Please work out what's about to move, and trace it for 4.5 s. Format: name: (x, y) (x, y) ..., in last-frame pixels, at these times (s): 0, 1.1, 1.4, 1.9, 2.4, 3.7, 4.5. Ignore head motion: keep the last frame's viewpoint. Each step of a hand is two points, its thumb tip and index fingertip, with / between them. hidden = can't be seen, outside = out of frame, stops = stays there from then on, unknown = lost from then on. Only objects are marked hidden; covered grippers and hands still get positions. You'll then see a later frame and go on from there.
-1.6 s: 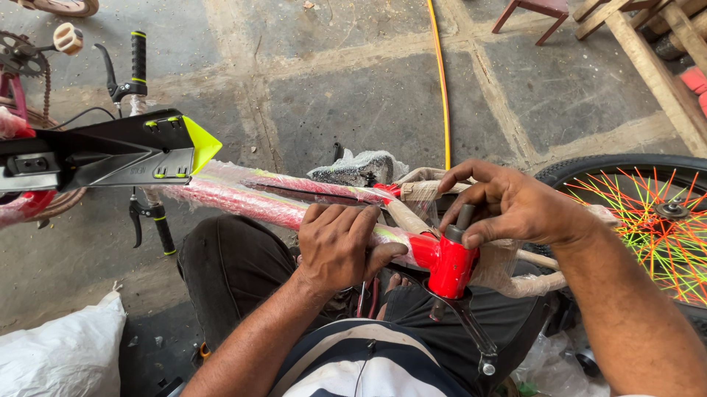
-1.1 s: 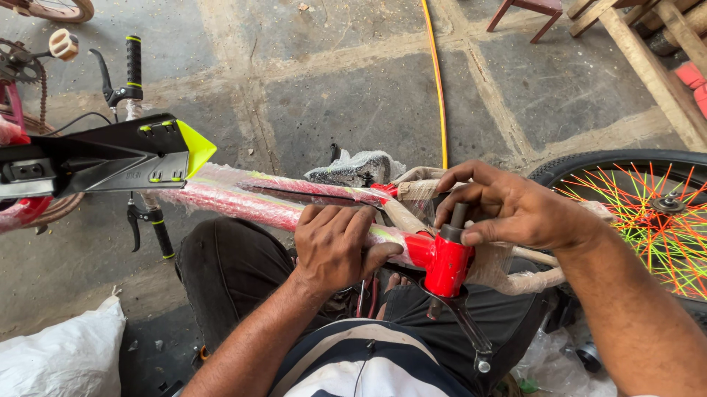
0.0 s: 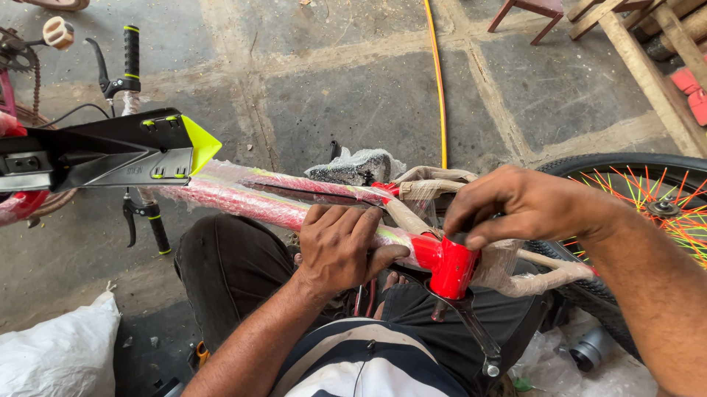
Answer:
red plastic-wrapped bicycle frame: (289, 214) (292, 213) (295, 211) (285, 213) (295, 214) (290, 198) (290, 194)
dark metal bottom bracket cup: (458, 237) (470, 237) (469, 230) (475, 236) (483, 240) (482, 213) (480, 210)
left hand: (407, 252)/(376, 209) (406, 248)/(380, 210) (406, 245)/(382, 209) (407, 241)/(380, 209) (404, 239)/(385, 205) (400, 219)/(379, 193) (399, 212)/(379, 187)
right hand: (471, 248)/(450, 235) (477, 237)/(452, 192) (471, 236)/(453, 193) (476, 230)/(450, 188) (463, 237)/(446, 195) (463, 209)/(458, 170) (470, 205)/(449, 162)

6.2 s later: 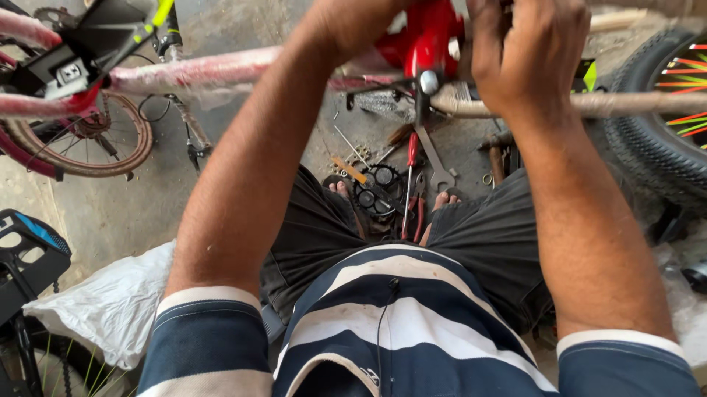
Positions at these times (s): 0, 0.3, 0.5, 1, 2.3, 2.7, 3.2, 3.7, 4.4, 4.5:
red plastic-wrapped bicycle frame: (256, 66) (269, 41) (280, 53) (296, 101) (294, 92) (345, 102) (403, 127) (385, 129) (366, 127) (360, 125)
dark metal bottom bracket cup: hidden outside outside outside outside (467, 113) (464, 136) stops
white and green tub of small tools: hidden hidden hidden hidden hidden hidden (567, 307) (567, 307) (604, 286) (619, 276)
right hand: outside (446, 38)/outside (453, 92)/(480, 41) (470, 139)/(494, 104) (443, 171)/(477, 124) (500, 156)/(540, 126) (704, 322)/outside (596, 356)/(593, 350) (598, 297)/(581, 282) (614, 285)/(597, 272)

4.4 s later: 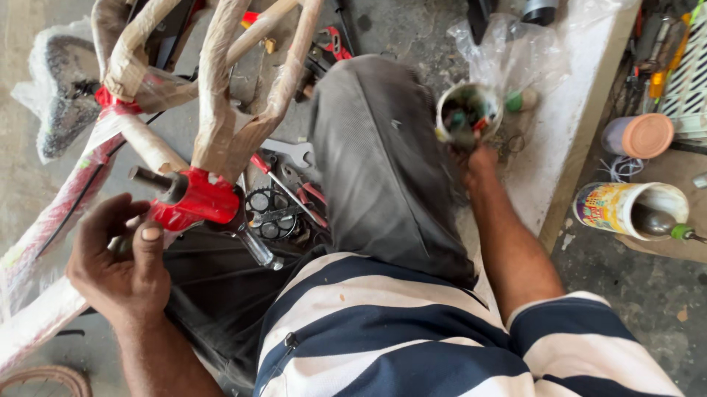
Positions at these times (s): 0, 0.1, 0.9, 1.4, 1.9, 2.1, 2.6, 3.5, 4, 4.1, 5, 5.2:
red plastic-wrapped bicycle frame: (50, 309) (48, 310) (29, 271) (17, 266) (10, 264) (19, 272) outside outside outside (5, 343) (11, 333) (10, 333)
dark metal bottom bracket cup: (175, 189) (175, 189) (175, 189) (175, 189) (175, 189) (175, 189) (175, 189) (215, 154) (231, 140) (226, 142) (257, 131) (261, 128)
red pliers with dark blue grips: (338, 47) (338, 47) (338, 47) (338, 47) (350, 59) (368, 49) (489, 54) (52, 213) (233, 137) (212, 142) (243, 112) (248, 110)
white and green tub of small tools: (468, 114) (468, 96) (437, 61) (437, 61) (437, 61) (437, 61) (437, 61) hidden hidden hidden hidden hidden
left hand: (154, 218)/(122, 202) (165, 211)/(134, 200) (157, 204)/(126, 202) (139, 193)/(117, 191) (143, 194)/(115, 191) (149, 199)/(114, 192) (126, 217)/(100, 207) (36, 291)/(7, 224) (188, 236)/(96, 180) (188, 234)/(111, 181) (188, 229)/(127, 188) (187, 233)/(127, 192)
right hand: (479, 120)/(461, 121) (479, 100)/(462, 102) (424, 193)/(431, 196) (356, 91)/(366, 69) (360, 77)/(369, 65) (383, 91)/(379, 86) (462, 73)/(441, 64) (220, 225)/(229, 202) (299, 129)/(249, 89) (282, 130)/(219, 90) (300, 98)/(245, 52) (296, 107)/(265, 57)

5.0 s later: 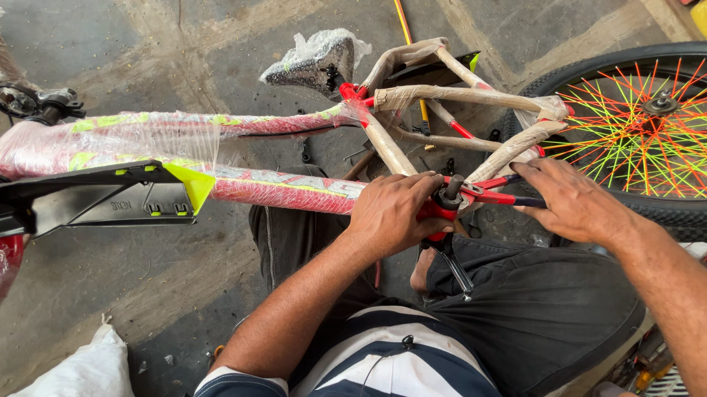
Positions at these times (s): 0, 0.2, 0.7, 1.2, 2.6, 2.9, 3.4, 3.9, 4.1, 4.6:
red plastic-wrapped bicycle frame: (312, 193) (311, 192) (314, 190) (318, 189) stops
red pliers with dark blue grips: (492, 192) (491, 193) (492, 197) (495, 214) (492, 207) (492, 225) (493, 201) (489, 197) (490, 217) (493, 217)
left hand: (448, 230)/(442, 180) (446, 232)/(440, 181) (448, 231)/(438, 185) (447, 234)/(441, 181) (451, 233)/(439, 180) (454, 235)/(444, 178) (454, 235)/(443, 176) (451, 233)/(437, 177) (453, 237)/(447, 179) (475, 220)/(442, 183)
right hand: (527, 214)/(522, 168) (517, 215)/(521, 177) (516, 225)/(522, 185) (530, 247)/(546, 211) (508, 230)/(503, 185) (519, 257)/(537, 227) (497, 224)/(503, 196) (498, 215)/(500, 196) (512, 237)/(530, 224) (536, 253)/(530, 207)

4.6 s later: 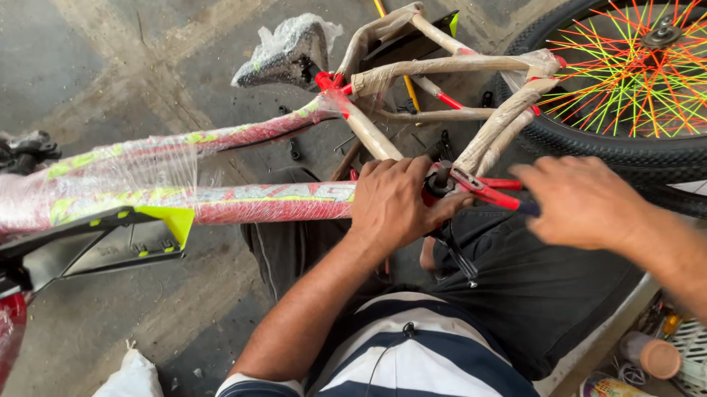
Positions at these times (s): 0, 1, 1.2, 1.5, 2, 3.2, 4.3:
red pliers with dark blue grips: (489, 192) (492, 198) (487, 177) (487, 180) (479, 171) (491, 199) (486, 179)
left hand: (468, 204)/(429, 170) (467, 224)/(431, 165) (461, 220)/(424, 167) (465, 220)/(426, 167) (465, 220)/(420, 180) (472, 226)/(435, 169) (462, 224)/(422, 173)
right hand: (538, 222)/(526, 175) (536, 233)/(539, 176) (504, 199)/(501, 146) (521, 207)/(514, 160) (514, 188)/(503, 142) (544, 228)/(544, 183) (514, 203)/(503, 163)

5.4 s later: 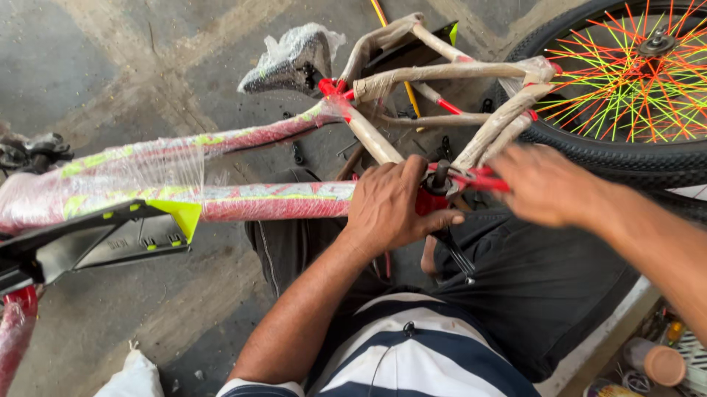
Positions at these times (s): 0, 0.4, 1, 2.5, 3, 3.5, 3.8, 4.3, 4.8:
red pliers with dark blue grips: (483, 181) (481, 183) (482, 198) (485, 173) stops
left hand: (462, 224)/(421, 174) (460, 220)/(419, 174) (468, 210)/(434, 163) (471, 220)/(421, 171) (467, 217)/(417, 171) stops
right hand: (491, 202)/(484, 168) (493, 202)/(482, 170) (498, 212)/(514, 197) (513, 195)/(500, 150) (518, 195)/(508, 152) (522, 202)/(515, 160) (518, 194)/(497, 138) (506, 190)/(488, 145) (506, 193)/(496, 153)

